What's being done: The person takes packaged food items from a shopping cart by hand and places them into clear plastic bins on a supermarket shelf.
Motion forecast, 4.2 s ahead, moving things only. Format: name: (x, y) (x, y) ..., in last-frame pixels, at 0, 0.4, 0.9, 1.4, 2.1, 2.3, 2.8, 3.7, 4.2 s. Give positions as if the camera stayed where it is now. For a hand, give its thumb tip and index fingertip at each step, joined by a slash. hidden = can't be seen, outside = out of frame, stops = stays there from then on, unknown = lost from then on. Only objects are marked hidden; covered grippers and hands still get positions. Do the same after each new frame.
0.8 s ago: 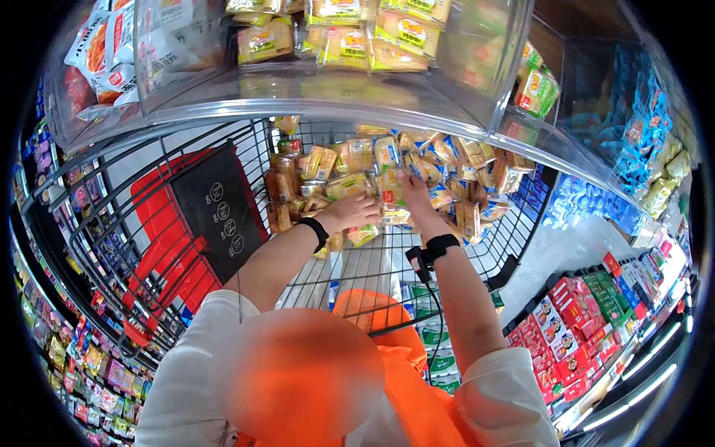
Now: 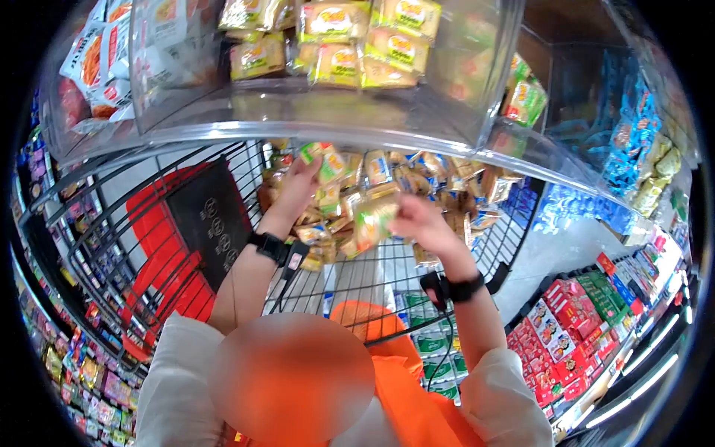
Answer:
green-wrapped cake packet: (375, 219) (531, 30) (499, 18) (499, 18) (499, 18) (499, 18) (499, 18) hidden hidden
green-wrapped cake packet: (324, 162) (307, 166) (320, 171) (359, 187) (541, 48) (504, 52) (516, 49) stops
yellow-wrapped cake packet: hidden hidden hidden hidden hidden hidden hidden (374, 193) (368, 208)
left hand: (314, 156)/(318, 151) (297, 151)/(305, 157) (313, 165)/(309, 157) (377, 199)/(363, 173) (557, 78)/(566, 35) (525, 73)/(541, 33) (391, 268)/(412, 260) (335, 229)/(329, 218) (357, 221)/(351, 206)
right hand: (390, 227)/(385, 208) (534, 28)/(525, 7) outside (380, 225)/(398, 173) unknown

